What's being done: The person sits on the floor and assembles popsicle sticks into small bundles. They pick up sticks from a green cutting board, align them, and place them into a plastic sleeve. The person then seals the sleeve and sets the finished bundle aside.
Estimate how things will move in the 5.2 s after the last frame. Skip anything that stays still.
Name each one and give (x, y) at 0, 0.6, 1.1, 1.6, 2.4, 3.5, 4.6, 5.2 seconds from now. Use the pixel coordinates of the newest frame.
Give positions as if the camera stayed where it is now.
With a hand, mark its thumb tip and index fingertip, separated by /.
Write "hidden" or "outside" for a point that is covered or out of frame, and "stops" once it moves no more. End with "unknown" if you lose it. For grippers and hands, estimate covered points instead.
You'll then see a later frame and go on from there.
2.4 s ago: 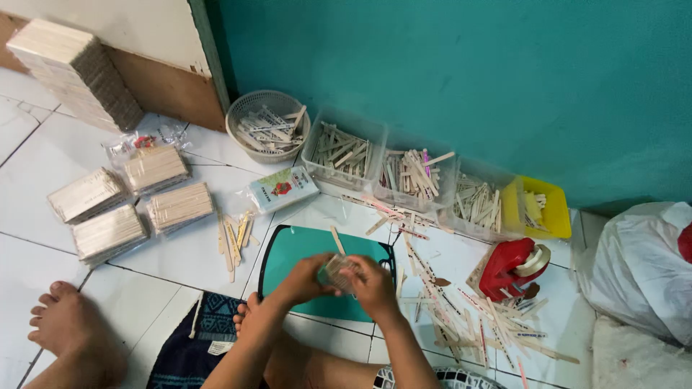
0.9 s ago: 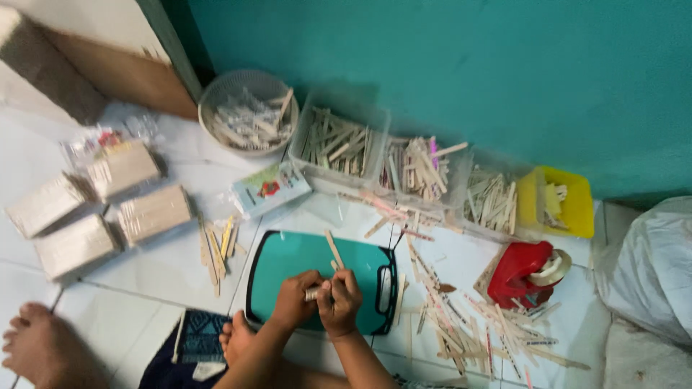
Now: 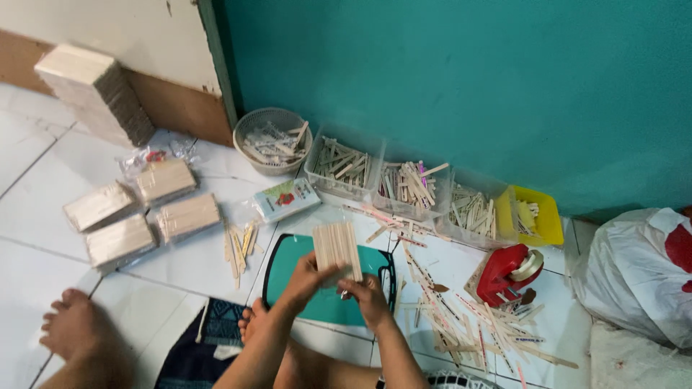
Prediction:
pack of popsicle sticks in clear plastic sleeve: (336, 252) (338, 257) (328, 256) (337, 267) (338, 272) (330, 268) (328, 263) (339, 269)
left hand: (340, 265)/(338, 257) (348, 248)/(340, 254) (331, 247)/(329, 252) (319, 246)/(314, 236) (338, 272)/(330, 277) (323, 261)/(308, 249) (317, 267)/(314, 259) (338, 254)/(337, 255)
right hand: (340, 282)/(337, 286) (335, 288)/(340, 292) (341, 277)/(336, 284) (344, 260)/(351, 255) (343, 257)/(342, 264) (343, 262)/(352, 245) (337, 267)/(346, 256) (338, 266)/(346, 256)

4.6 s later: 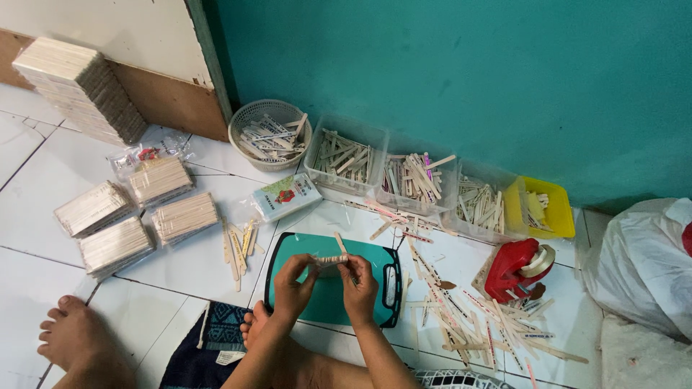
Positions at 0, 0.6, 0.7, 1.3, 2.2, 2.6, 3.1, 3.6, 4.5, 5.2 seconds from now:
pack of popsicle sticks in clear plastic sleeve: (329, 265) (341, 271) (341, 271) (327, 261) (329, 267) (328, 267) (331, 263) (329, 269) (323, 259) (322, 261)
left hand: (317, 270)/(314, 262) (339, 256)/(338, 257) (337, 255)/(338, 255) (314, 268)/(304, 253) (316, 263)/(321, 263) (317, 262)/(322, 252) (316, 263)/(325, 263) (313, 269)/(319, 272) (315, 258)/(316, 253) (313, 258)/(312, 254)
right hand: (339, 269)/(348, 257) (340, 268)/(348, 257) (340, 268)/(348, 258) (340, 264)/(343, 256) (342, 263)/(338, 259) (341, 263)/(340, 253) (344, 260)/(339, 260) (333, 265)/(332, 264) (529, 285)/(531, 290) (517, 294)/(519, 291)

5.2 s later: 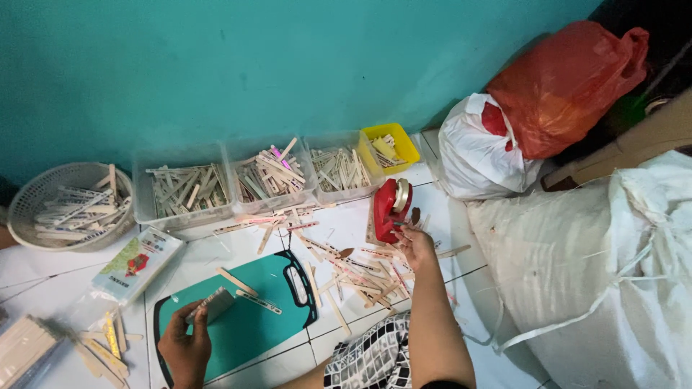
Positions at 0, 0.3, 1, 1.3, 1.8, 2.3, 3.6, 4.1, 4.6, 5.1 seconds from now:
pack of popsicle sticks in clear plastic sleeve: (213, 306) (212, 306) (209, 308) (208, 308) (212, 306) (207, 310) (178, 334) outside outside outside
piece of clear tape: hidden (400, 223) (373, 230) (237, 290) (218, 297) hidden hidden hidden hidden hidden
left hand: (200, 309)/(198, 305) (200, 310)/(199, 306) (203, 310)/(202, 305) (204, 306)/(202, 299) (202, 310)/(203, 301) (206, 310)/(206, 301) (160, 349)/(187, 310) outside outside outside
right hand: (403, 228)/(403, 224) (395, 230)/(396, 231) (363, 237)/(363, 227) (227, 305)/(232, 267) (210, 304)/(222, 276) (211, 302)/(216, 283) (205, 323)/(198, 316) (246, 295)/(245, 289) (255, 295)/(257, 290) (244, 310)/(243, 308)

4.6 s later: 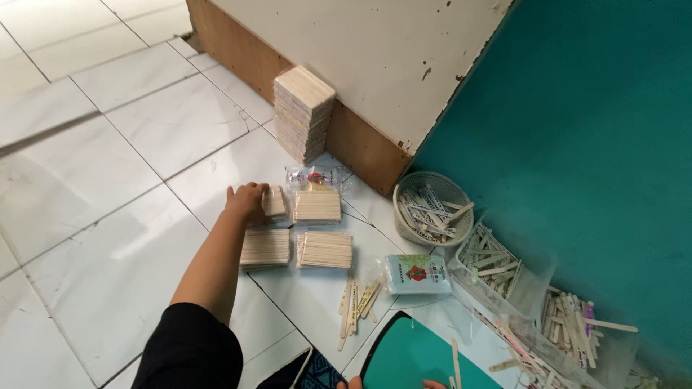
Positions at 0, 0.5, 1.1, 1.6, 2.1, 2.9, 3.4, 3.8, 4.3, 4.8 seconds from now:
plain wooden popsicle stick: (456, 362) (456, 362) (456, 362) (456, 362) (456, 362) (438, 344) (453, 384) outside outside outside
printed popsicle stick: outside outside outside outside outside (446, 360) outside hidden hidden hidden
left hand: (262, 219)/(268, 192) (306, 225)/(299, 217) (362, 361)/(361, 362) outside outside (410, 388)/outside outside/(434, 385) outside outside/(445, 388) (434, 376)/(437, 375)
right hand: (422, 366)/(421, 362) (423, 379)/(421, 375) outside outside outside/(449, 383) (433, 349)/(435, 353) outside outside outside outside

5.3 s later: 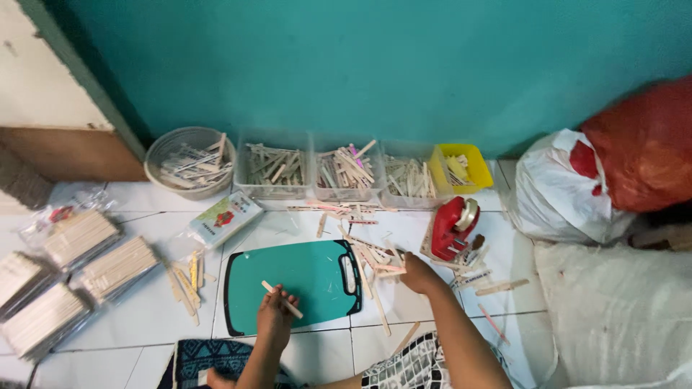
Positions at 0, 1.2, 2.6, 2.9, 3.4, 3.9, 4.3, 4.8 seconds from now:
plain wooden popsicle stick: (282, 299) (272, 302) (272, 287) hidden hidden hidden hidden hidden
large bunch of loose popsicle sticks: (384, 260) (324, 280) (300, 278) (292, 289) (297, 291) (299, 291) (300, 290) (274, 276)
left hand: (274, 287)/(280, 287) (272, 295)/(271, 287) (274, 276)/(272, 272) (273, 274)/(272, 271) (275, 276)/(276, 273) (296, 282)/(285, 273) (284, 273)/(279, 267) (265, 266)/(261, 262)
right hand: (400, 271)/(399, 263) (299, 282)/(296, 277) (290, 279)/(288, 273) (279, 286)/(273, 279) (289, 273)/(286, 263) (286, 277)/(283, 266) (291, 272)/(291, 263) (278, 282)/(273, 269)

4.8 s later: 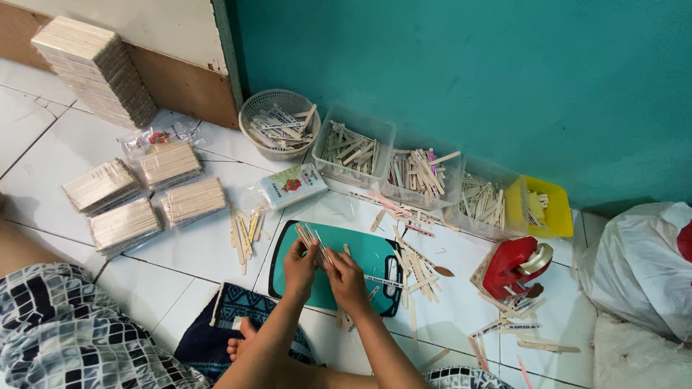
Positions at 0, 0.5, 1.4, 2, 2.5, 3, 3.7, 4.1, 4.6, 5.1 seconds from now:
large bunch of loose popsicle sticks: (318, 253) (322, 249) (296, 244) (325, 258) (316, 272) (317, 279) (304, 264) (304, 264) (306, 265) (322, 260)
small bunch of loose popsicle sticks: hidden hidden (348, 295) (348, 295) (348, 295) (348, 295) (348, 295) (337, 263) (344, 261) (338, 259)
left hand: (318, 241)/(314, 236) (326, 246)/(326, 241) (292, 230)/(298, 229) (331, 258)/(337, 261) (329, 270)/(333, 267) (333, 282)/(326, 252) (308, 260)/(315, 264) (306, 260)/(315, 263) (314, 261)/(318, 268) (328, 259)/(333, 265)
right hand: (328, 261)/(326, 247) (329, 262)/(330, 250) (320, 281)/(325, 254) (308, 311)/(341, 236) (299, 276)/(317, 240) (304, 283)/(312, 253) (358, 267)/(363, 261) (336, 285)/(347, 271) (342, 269)/(349, 261) (338, 265)/(338, 251)

